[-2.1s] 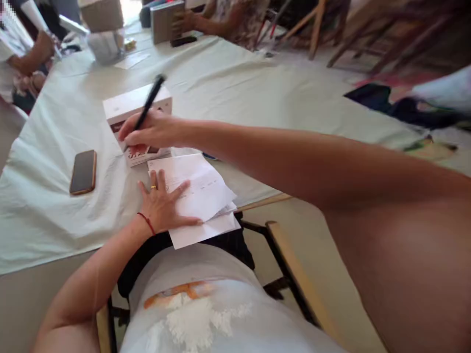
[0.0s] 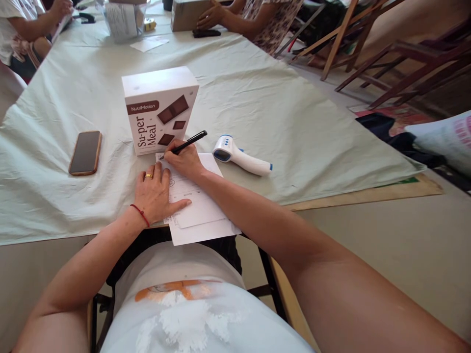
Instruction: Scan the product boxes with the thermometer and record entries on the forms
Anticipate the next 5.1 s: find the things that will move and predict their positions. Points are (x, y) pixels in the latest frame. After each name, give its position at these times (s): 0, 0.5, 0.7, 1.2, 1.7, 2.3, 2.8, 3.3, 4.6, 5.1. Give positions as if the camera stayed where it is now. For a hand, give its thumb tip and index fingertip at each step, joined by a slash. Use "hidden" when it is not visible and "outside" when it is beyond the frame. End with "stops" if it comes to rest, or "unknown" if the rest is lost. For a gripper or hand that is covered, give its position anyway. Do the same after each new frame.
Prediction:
black pen: (185, 145) (185, 145) (186, 145) (186, 144) (188, 143) (201, 151) (201, 191) (203, 192) (202, 190) (197, 192)
white and brown Super Meal box: (160, 112) (160, 112) (160, 112) (160, 112) (160, 112) (160, 112) (160, 112) hidden (197, 129) (191, 128)
right hand: (165, 154)/(168, 155) (166, 153)/(168, 156) (166, 153)/(169, 155) (167, 152)/(170, 154) (167, 151)/(170, 154) (176, 148)/(173, 148) (211, 185)/(201, 181) (202, 188)/(201, 186) (200, 188)/(197, 185) (230, 161)/(237, 154)

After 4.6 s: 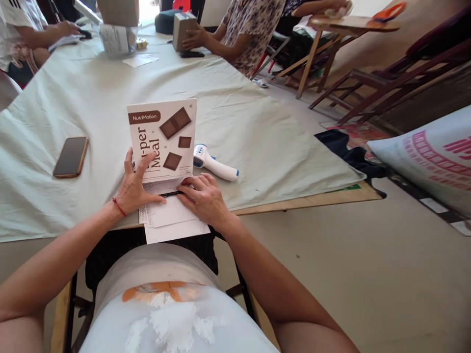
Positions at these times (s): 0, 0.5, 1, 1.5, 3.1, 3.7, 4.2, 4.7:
black pen: (172, 193) (166, 195) (166, 195) (166, 195) (166, 195) (174, 192) (194, 214) (195, 216)
white and brown Super Meal box: (163, 140) (160, 138) (162, 139) (162, 138) (160, 137) (158, 138) (157, 136) (140, 118)
white and blue infrared thermometer: (214, 164) (211, 162) (189, 180) (183, 181) (208, 160) (226, 168) stops
left hand: (169, 203)/(153, 155) (168, 207)/(153, 154) (169, 208)/(152, 154) (168, 208)/(152, 154) (167, 206)/(150, 153) (167, 207)/(151, 153) (155, 175)/(121, 137) (138, 151)/(113, 117)
right hand: (177, 192)/(175, 190) (206, 169)/(213, 162) (180, 182)/(177, 178) (174, 183)/(171, 184) (198, 182)/(203, 170) (190, 189)/(188, 188) (196, 194)/(190, 200) (193, 192)/(189, 199)

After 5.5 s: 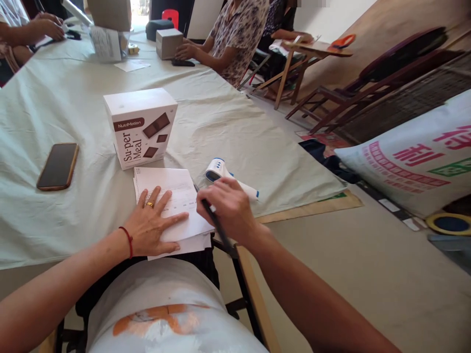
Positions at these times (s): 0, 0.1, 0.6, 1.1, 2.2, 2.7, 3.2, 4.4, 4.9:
black pen: (216, 222) (238, 203) (174, 160) (168, 166) (164, 169) (164, 168) (165, 167) (169, 167) (168, 201)
left hand: (177, 250)/(183, 216) (178, 249)/(183, 216) (181, 252)/(185, 215) (159, 212)/(147, 192) stops
right hand: (199, 198)/(198, 207) (196, 178)/(195, 182) (152, 165)/(151, 163) (151, 170)/(152, 171) (148, 173)/(150, 175) (148, 173)/(150, 175) (150, 172)/(151, 174) (150, 169)/(153, 172) (185, 188)/(181, 193)

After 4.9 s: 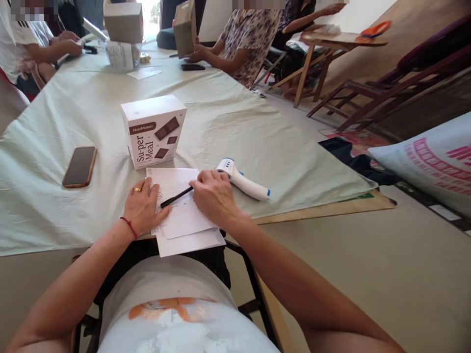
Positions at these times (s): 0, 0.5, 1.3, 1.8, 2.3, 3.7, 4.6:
white and brown Super Meal box: (154, 132) (154, 130) (189, 153) (190, 154) (189, 149) stops
white and blue infrared thermometer: (243, 180) (243, 180) (243, 180) (254, 166) (212, 208) (202, 197) (213, 212)
left hand: (169, 207)/(158, 188) (145, 165)/(129, 137) (174, 184)/(165, 171) (174, 184)/(168, 170) (173, 182)/(158, 150) (170, 184)/(152, 142) (170, 183)/(150, 139)
right hand: (196, 186)/(192, 190) (184, 200)/(175, 198) (207, 191)/(202, 194) (246, 174)/(243, 174) (204, 214)/(205, 209) (195, 201)/(190, 202) (197, 219)/(192, 217)

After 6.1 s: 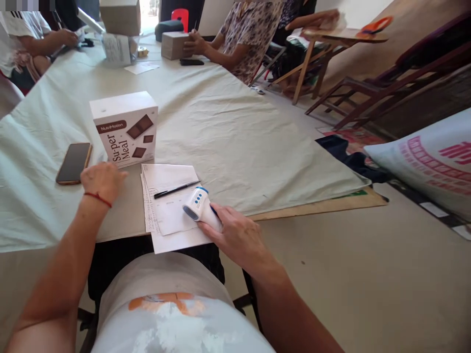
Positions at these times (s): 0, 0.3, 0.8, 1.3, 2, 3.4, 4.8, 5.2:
black pen: (177, 189) (177, 189) (172, 190) (202, 92) (165, 162) (167, 162) (171, 160) (173, 174)
white and blue infrared thermometer: (204, 210) (209, 197) (214, 166) stops
left hand: (134, 171)/(122, 167) (180, 231)/(173, 195) (181, 232)/(169, 189) (180, 233)/(172, 197) (181, 233)/(162, 189) stops
right hand: (202, 221)/(205, 208) (210, 204)/(210, 193) (194, 182)/(190, 180) (170, 127)/(169, 126) (156, 169)/(157, 169) (156, 170)/(156, 171) (156, 169)/(158, 169) (170, 161)/(162, 161)

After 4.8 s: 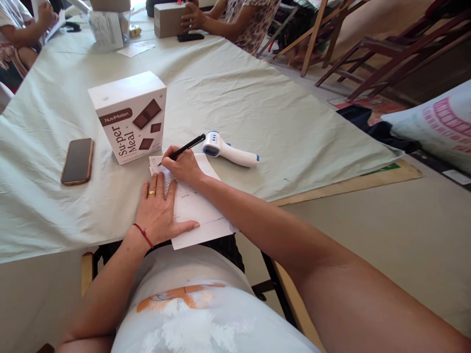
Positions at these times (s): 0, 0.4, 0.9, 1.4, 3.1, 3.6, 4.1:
black pen: (183, 149) (187, 164) (190, 189) (190, 189) (194, 190) stops
white and brown Super Meal box: (130, 118) (130, 118) (130, 118) (139, 106) (171, 123) stops
left hand: (197, 224)/(172, 180) (196, 225)/(170, 183) (122, 155)/(95, 132) (140, 142)/(130, 136) (171, 166)/(144, 129) (166, 166)/(133, 123) (165, 168)/(132, 124)
right hand: (164, 160)/(166, 161) (178, 151)/(170, 151) (180, 181)/(175, 177) (177, 181)/(175, 176) (189, 198)/(187, 183) (192, 197)/(193, 177) (222, 157)/(223, 146)

